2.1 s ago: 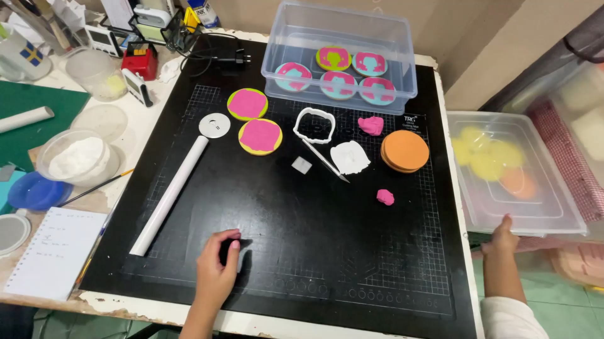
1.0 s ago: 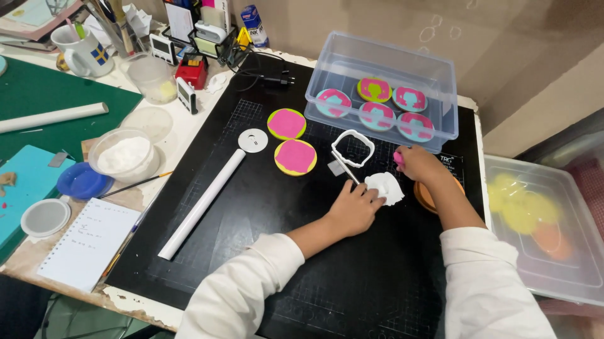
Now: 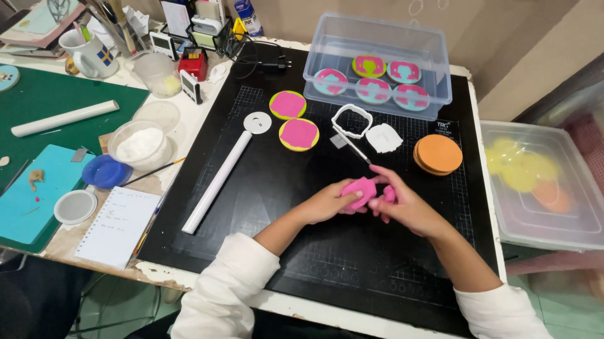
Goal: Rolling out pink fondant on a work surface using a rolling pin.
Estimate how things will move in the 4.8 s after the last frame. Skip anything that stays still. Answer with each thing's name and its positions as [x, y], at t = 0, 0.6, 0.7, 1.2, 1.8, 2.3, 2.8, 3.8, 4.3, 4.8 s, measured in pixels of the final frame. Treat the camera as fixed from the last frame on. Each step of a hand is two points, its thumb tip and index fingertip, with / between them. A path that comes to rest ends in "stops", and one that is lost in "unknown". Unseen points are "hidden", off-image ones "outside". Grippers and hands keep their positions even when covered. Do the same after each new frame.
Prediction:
pink fondant piece: [388, 194] [366, 222] [367, 220] [384, 219] [383, 223] [398, 233] [352, 205] [351, 212] [347, 201] [340, 200]
pink fondant lump: [359, 192] [348, 220] [344, 218] [330, 199] [313, 182] [284, 177] [233, 146] [254, 156] [270, 152] [282, 159]
left hand: [364, 195]/[369, 182] [363, 221]/[360, 223] [361, 218]/[361, 223] [342, 187]/[346, 200] [320, 174]/[330, 156] [278, 145]/[281, 173] [215, 143]/[226, 140] [247, 132]/[264, 142] [258, 142]/[272, 131] [249, 151]/[273, 135]
right hand: [371, 205]/[372, 167] [356, 222]/[354, 214] [358, 221]/[357, 212] [388, 209]/[382, 217] [376, 221]/[368, 210] [409, 199]/[402, 235] [355, 207]/[353, 190] [337, 202]/[346, 223] [337, 198]/[335, 182] [286, 231]/[281, 202]

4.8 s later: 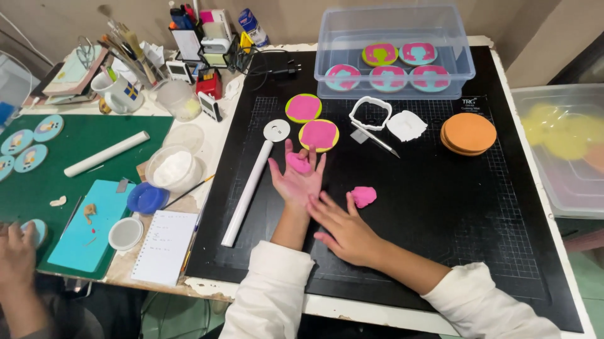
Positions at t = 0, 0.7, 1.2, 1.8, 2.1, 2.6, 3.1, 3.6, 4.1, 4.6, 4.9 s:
pink fondant piece: [363, 196] [363, 196] [364, 189] [373, 171] [398, 174] [398, 165] [411, 166] [424, 167] [412, 231] [336, 317] [368, 330]
pink fondant lump: [299, 164] [412, 107] [423, 121] stops
yellow disc with pink fondant top: [319, 135] [319, 135] [319, 135] [319, 135] [319, 140] [333, 132] [329, 119] [323, 121] stops
green disc with pink fondant top: [303, 107] [303, 107] [303, 107] [303, 107] [303, 107] [303, 107] [294, 111] [288, 114] stops
white craft knife: [376, 139] [376, 139] [376, 139] [376, 139] [376, 139] [374, 143] [364, 135] [364, 145] stops
white embossing stamp: [407, 125] [407, 125] [407, 125] [407, 125] [407, 125] [407, 125] [406, 131] [397, 137] stops
left hand: [267, 160]/[288, 141] [367, 182]/[366, 157] [369, 199]/[364, 182] [359, 169]/[369, 164] [321, 169]/[306, 139] [337, 149]/[327, 120] [343, 134]/[338, 104] [379, 169]/[379, 159] [387, 170]/[389, 161] [306, 281]/[348, 234] [386, 321]/[371, 262]
right hand: [314, 235]/[305, 207] [404, 117]/[415, 97] [364, 161]/[360, 157] [380, 156]/[381, 143] [401, 153]/[396, 153] [383, 157]/[395, 172] [371, 147]/[375, 136] [425, 144]/[423, 148] [433, 191]/[419, 227] [359, 310]/[336, 276] outside/[389, 298]

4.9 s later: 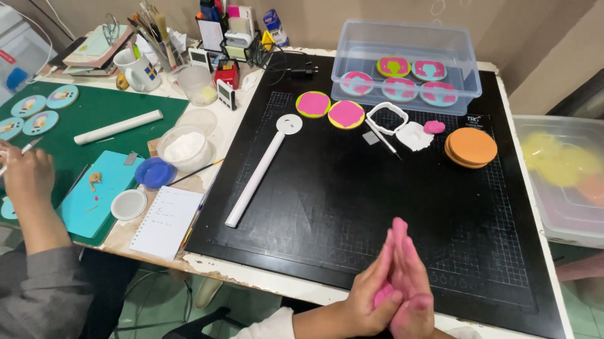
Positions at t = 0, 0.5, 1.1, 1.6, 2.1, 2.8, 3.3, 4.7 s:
pink fondant piece: [384, 297] [363, 294] [355, 298] [367, 299] [382, 290] [356, 266] [385, 259] [376, 260]
left hand: [400, 292]/[388, 239] [368, 324]/[340, 226] [345, 312]/[326, 228] [349, 276]/[329, 216] [347, 291]/[331, 230] [353, 264]/[350, 251] [378, 270]/[379, 250] [373, 274]/[380, 248]
right hand: [413, 325]/[402, 274] [366, 337]/[357, 283] outside/[350, 282] [406, 338]/[368, 253] [430, 285]/[415, 215] [365, 271]/[364, 254] [379, 263]/[384, 241] [385, 269]/[372, 250]

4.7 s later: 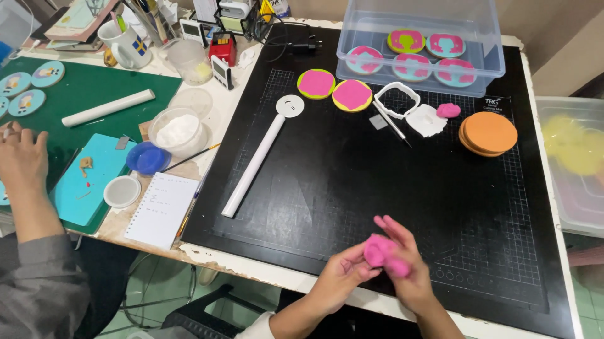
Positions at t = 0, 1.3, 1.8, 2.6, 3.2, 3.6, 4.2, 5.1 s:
pink fondant piece: [380, 252] [379, 264] [372, 239] [393, 257] [363, 207] [363, 263] [374, 293] [398, 290]
left hand: [376, 268]/[384, 239] [392, 268]/[388, 264] [364, 260]/[363, 224] [394, 265]/[395, 264] [348, 203]/[372, 183] [355, 224]/[369, 182] [336, 275]/[342, 208] [385, 320]/[381, 237]
right hand: [390, 263]/[376, 243] [390, 271]/[371, 257] [392, 284]/[366, 241] [421, 229]/[398, 258] [389, 248]/[381, 218] [363, 279]/[361, 225] [380, 316]/[363, 259] [454, 279]/[444, 202]

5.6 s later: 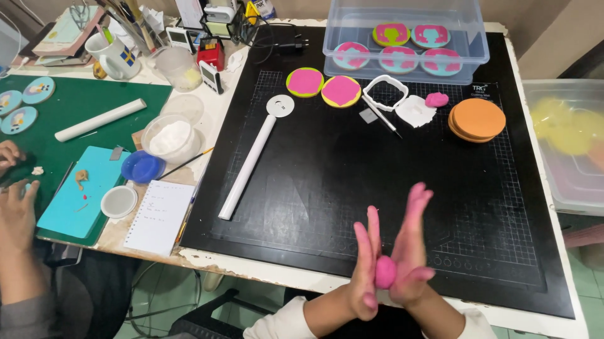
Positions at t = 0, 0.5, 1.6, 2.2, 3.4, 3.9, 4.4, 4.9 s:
pink fondant piece: [384, 272] [376, 271] hidden [383, 184] stops
left hand: [367, 299]/[359, 225] [360, 279]/[346, 208] [310, 194]/[326, 176] [321, 202]/[345, 186] [324, 200]/[358, 193] [326, 204]/[355, 193] [332, 202]/[353, 186] [359, 193]/[368, 185]
right hand: [431, 274]/[424, 195] [380, 314]/[373, 235] [370, 186]/[361, 173] [362, 214]/[360, 210] [373, 211]/[363, 203] [381, 204]/[375, 204] [416, 168]/[404, 168] [449, 160]/[446, 159]

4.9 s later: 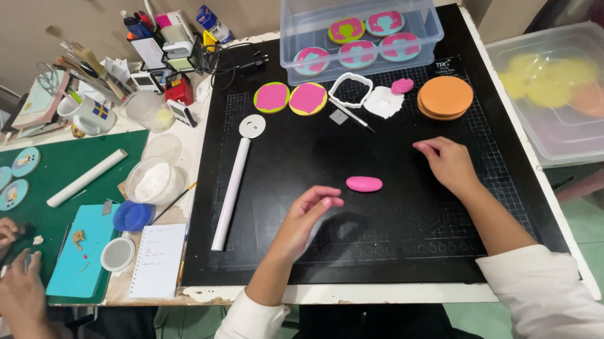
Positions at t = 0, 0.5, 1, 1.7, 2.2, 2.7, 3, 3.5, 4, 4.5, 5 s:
pink fondant piece: [364, 184] [365, 180] [366, 185] [367, 195] [374, 200] [382, 206] [377, 197] [369, 183] [369, 194] [344, 178] [344, 181]
left hand: [329, 201]/[337, 190] [357, 203]/[356, 186] [363, 196]/[362, 176] [356, 207]/[355, 179] [298, 161]/[308, 143] [294, 151]/[297, 137] [296, 152]/[303, 138] [315, 151]/[313, 136] [340, 234]/[333, 200] [311, 276]/[332, 271] [337, 202]/[327, 175]
right hand: [418, 144]/[416, 143] [395, 173]/[389, 162] [378, 188]/[381, 185] [374, 207]/[365, 185] [324, 134]/[336, 105] [358, 259]/[360, 213] [331, 167]/[338, 142] [343, 210]/[346, 175] [375, 222]/[368, 188] [340, 190]/[332, 166] [395, 102]/[376, 85]

